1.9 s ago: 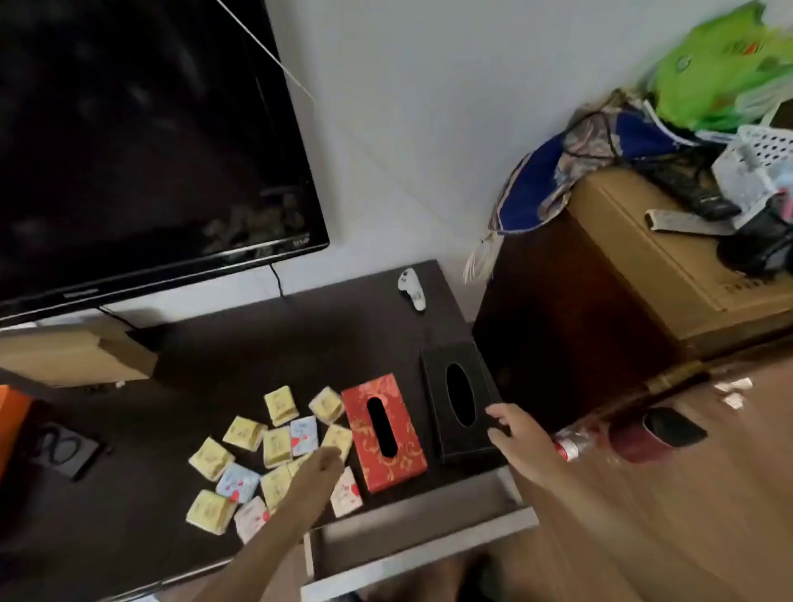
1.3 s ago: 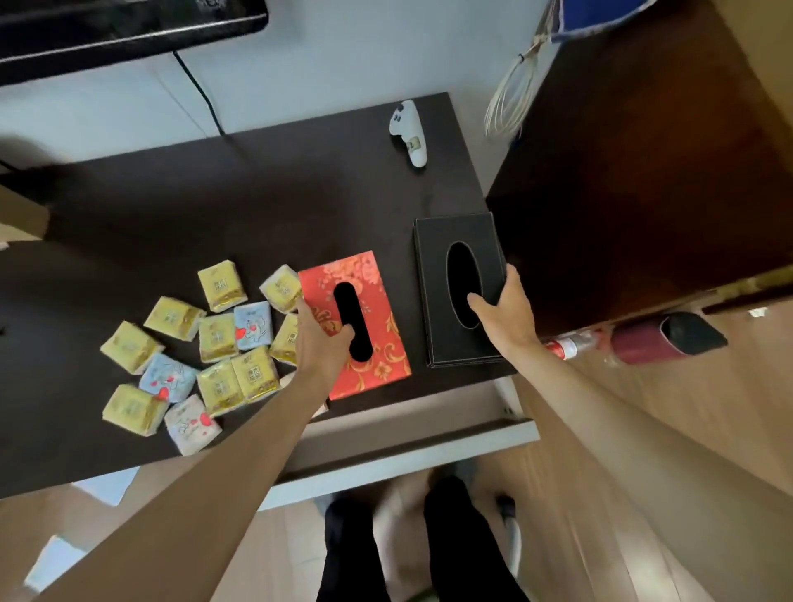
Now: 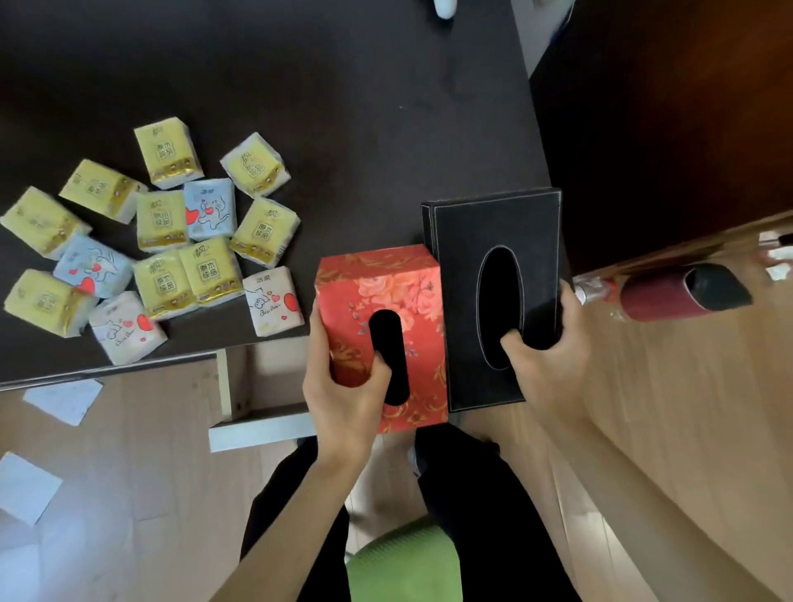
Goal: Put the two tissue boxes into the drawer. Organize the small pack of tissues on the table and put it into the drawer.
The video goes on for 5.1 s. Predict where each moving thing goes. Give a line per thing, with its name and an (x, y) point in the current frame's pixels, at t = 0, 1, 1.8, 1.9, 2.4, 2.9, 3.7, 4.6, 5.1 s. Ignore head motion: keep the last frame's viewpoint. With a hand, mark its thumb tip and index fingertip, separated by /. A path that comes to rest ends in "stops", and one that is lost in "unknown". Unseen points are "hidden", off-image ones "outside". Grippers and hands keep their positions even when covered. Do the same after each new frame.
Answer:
red floral tissue box: (382, 341) (400, 407) (404, 442) (405, 447) (406, 417) (411, 409) (411, 369) stops
black leather tissue box: (496, 302) (491, 412) (494, 477) (496, 484) (494, 453) (498, 461) (387, 545) stops
yellow tissue pack: (164, 284) (164, 284) (164, 284) (164, 284) (164, 284) (164, 284) (164, 284) (172, 282) (153, 338)
yellow tissue pack: (211, 271) (211, 271) (211, 271) (211, 271) (211, 271) (211, 271) (211, 271) (211, 275) (207, 303)
left hand: (386, 342)/(318, 298) (396, 390)/(361, 358) (406, 432)/(366, 412) (406, 436)/(366, 417) (408, 398)/(375, 389) (414, 392)/(374, 389) (230, 381)/(240, 374) (196, 303)/(175, 282) (187, 360)/(156, 326)
right hand: (505, 332)/(528, 285) (498, 349)/(534, 282) (502, 399)/(526, 340) (503, 403)/(524, 344) (488, 383)/(505, 338) (488, 377)/(500, 327) (316, 345)/(301, 324) (217, 310)/(195, 276) (219, 344)/(181, 304)

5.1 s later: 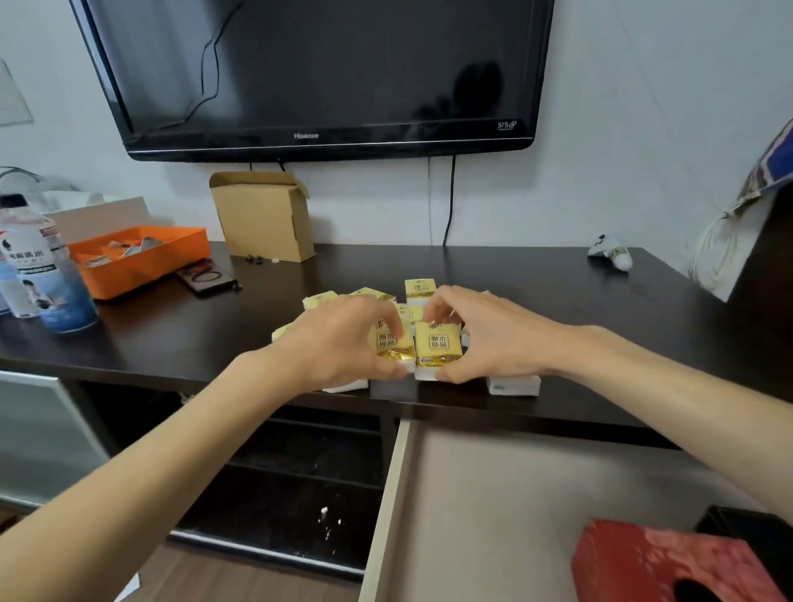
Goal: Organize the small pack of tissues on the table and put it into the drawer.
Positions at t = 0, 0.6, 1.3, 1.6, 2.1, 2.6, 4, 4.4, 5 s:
yellow tissue pack: (394, 340) (466, 519) (468, 522) (471, 524) (467, 527) (467, 527) (467, 527) (467, 527) (465, 518)
yellow tissue pack: (437, 345) (537, 525) (515, 528) (514, 529) (523, 533) (523, 533) (523, 533) (523, 533) (513, 527)
white cartoon tissue pack: (347, 384) (347, 384) (347, 384) (347, 384) (347, 384) (396, 392) outside outside outside
white cartoon tissue pack: (514, 384) (514, 384) (514, 384) (514, 384) (514, 384) (496, 386) outside outside (533, 601)
left hand: (411, 370)/(398, 336) (481, 562)/(467, 497) (484, 561)/(475, 493) (486, 561)/(480, 494) (448, 412)/(447, 396) (401, 418)/(410, 386) outside/(487, 597) outside/(485, 517) outside/(467, 546)
right hand: (438, 377)/(428, 324) (530, 562)/(531, 508) (529, 572)/(512, 523) (530, 573)/(509, 523) (532, 414)/(525, 411) (491, 410)/(480, 386) outside/(521, 599) outside/(521, 542) outside/(540, 555)

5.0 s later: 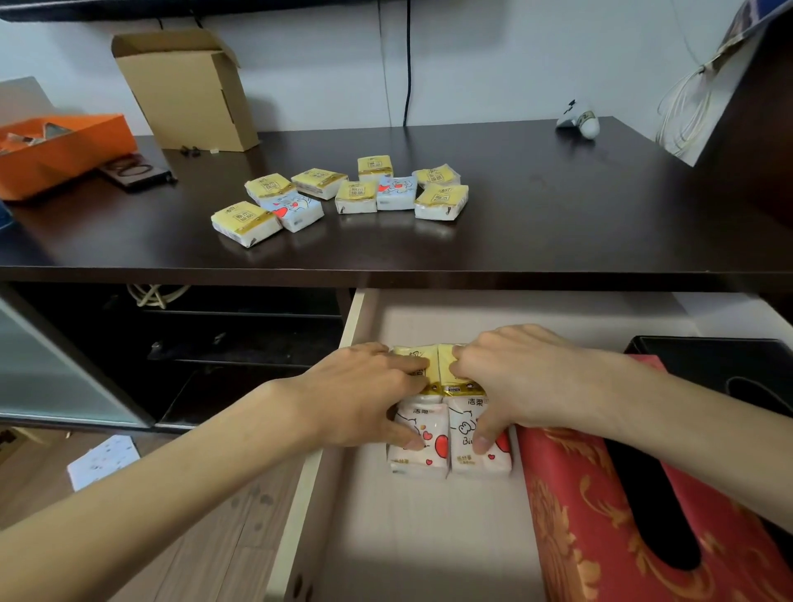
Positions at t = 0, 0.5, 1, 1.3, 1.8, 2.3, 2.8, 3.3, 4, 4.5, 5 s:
yellow tissue pack: (418, 369) (418, 375) (415, 371) (415, 371) (415, 371) (415, 371) (415, 371) (415, 371) (415, 371) (428, 371) (426, 385)
yellow tissue pack: (460, 369) (463, 367) (465, 368) (465, 368) (465, 368) (465, 368) (465, 368) (465, 368) (465, 368) (468, 371) (477, 379)
yellow tissue pack: (245, 223) (245, 223) (255, 225) (261, 226) (290, 261) (367, 334) (412, 510) (418, 535) (425, 523) stops
yellow tissue pack: (441, 202) (441, 202) (441, 202) (439, 206) (450, 233) (457, 291) (497, 505) (490, 538) (498, 522) stops
left hand: (427, 441)/(421, 392) (436, 402)/(431, 366) (306, 200)/(306, 185) (273, 236)/(254, 227) (306, 278)/(293, 257) (385, 370)/(391, 317) (425, 576)/(441, 473) (435, 587)/(439, 494) (435, 531)/(439, 438) (440, 418)/(417, 397) (429, 376)/(433, 349)
right hand: (470, 456)/(483, 389) (445, 400)/(448, 361) (440, 217)/(432, 182) (439, 225)/(434, 206) (445, 261)/(449, 244) (445, 324)/(436, 265) (494, 590)/(492, 497) (464, 564)/(470, 502) (459, 501)/(482, 458) (493, 366)/(476, 376) (481, 331)/(458, 342)

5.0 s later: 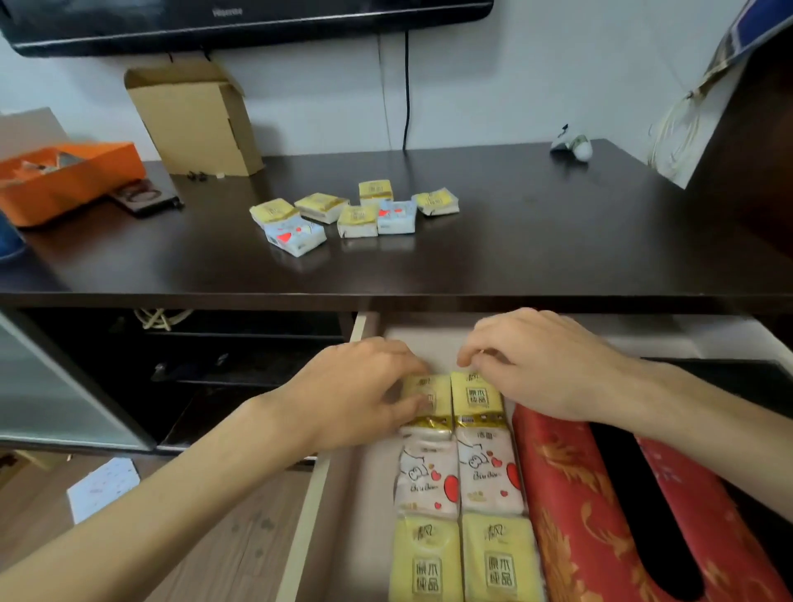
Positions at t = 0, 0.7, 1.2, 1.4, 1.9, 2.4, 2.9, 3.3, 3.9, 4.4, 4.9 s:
yellow tissue pack: (273, 212) (278, 212) (281, 212) (280, 211) (338, 202) (413, 272) (420, 368) (426, 391) (427, 385) stops
yellow tissue pack: (321, 206) (321, 206) (314, 200) (317, 177) (409, 201) (479, 253) (489, 348) (477, 383) stops
left hand: (429, 396)/(432, 368) (302, 202)/(302, 198) (294, 212)/(287, 210) (281, 222)/(283, 209) (343, 224)/(338, 170) (414, 289)/(410, 251) (422, 401)/(438, 328) (424, 419)/(448, 357) (402, 315)/(409, 290) (362, 232)/(356, 215) (357, 227)/(340, 215)
right hand: (479, 351)/(457, 361) (382, 199)/(374, 194) (304, 205)/(316, 189) (317, 187)/(317, 162) (395, 213)/(404, 186) (471, 269)/(471, 243) (474, 382)/(487, 333) (472, 413)/(473, 361) (465, 290)/(472, 294) (392, 182)/(377, 176) (365, 206)/(364, 187)

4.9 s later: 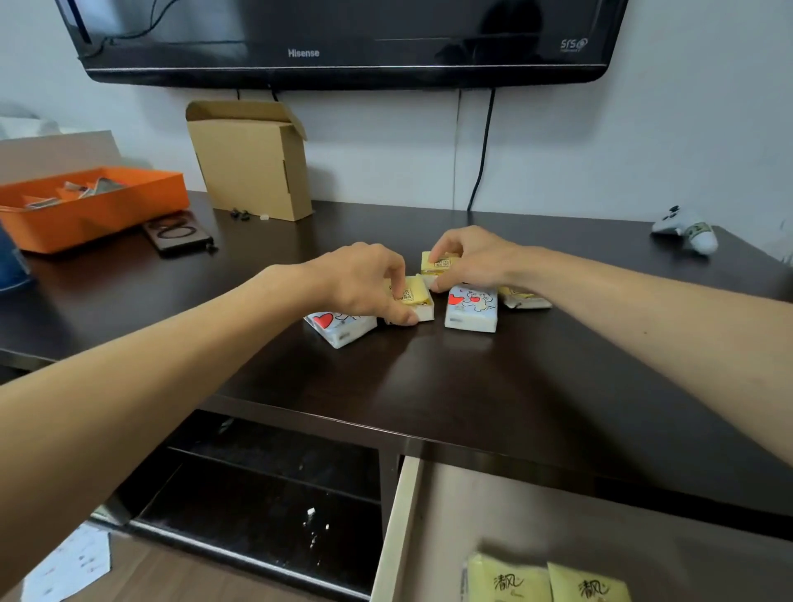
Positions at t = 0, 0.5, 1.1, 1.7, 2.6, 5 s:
yellow tissue pack: (413, 299) (430, 295) outside outside outside outside
yellow tissue pack: (439, 266) (510, 263) outside outside outside outside
left hand: (418, 319)/(397, 298) (455, 340)/(433, 278) outside outside (503, 584)/(494, 518) unknown
right hand: (428, 286)/(429, 262) (482, 294)/(510, 259) outside outside (640, 505)/(670, 536) unknown

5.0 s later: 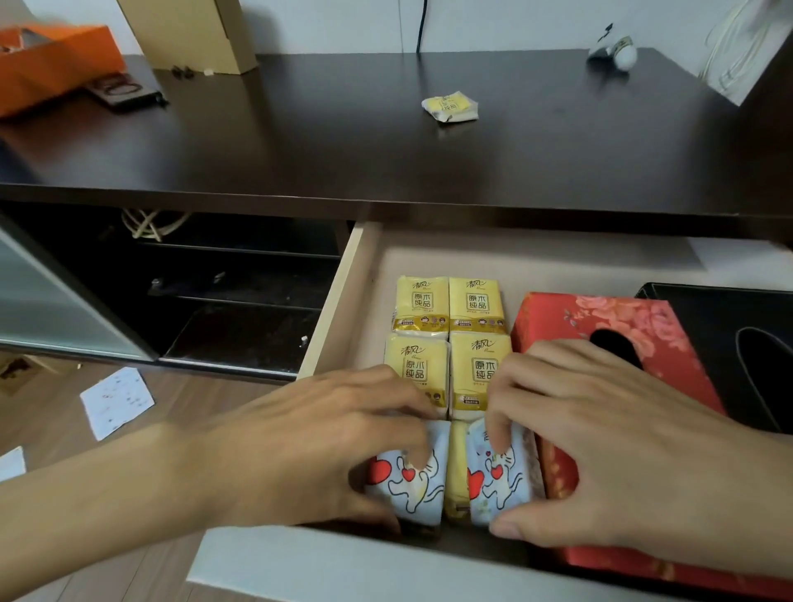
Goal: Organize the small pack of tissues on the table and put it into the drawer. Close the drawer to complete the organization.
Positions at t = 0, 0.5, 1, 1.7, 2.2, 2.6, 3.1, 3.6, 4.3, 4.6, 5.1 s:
drawer with silver front: (539, 416) (539, 416) (539, 416) (539, 416) (539, 416) (539, 416) (539, 416) (539, 416) (539, 416) (593, 392) (566, 300)
yellow tissue pack: (450, 108) (450, 108) (450, 108) (450, 108) (450, 108) (450, 108) (462, 140) (413, 296) (431, 322) stops

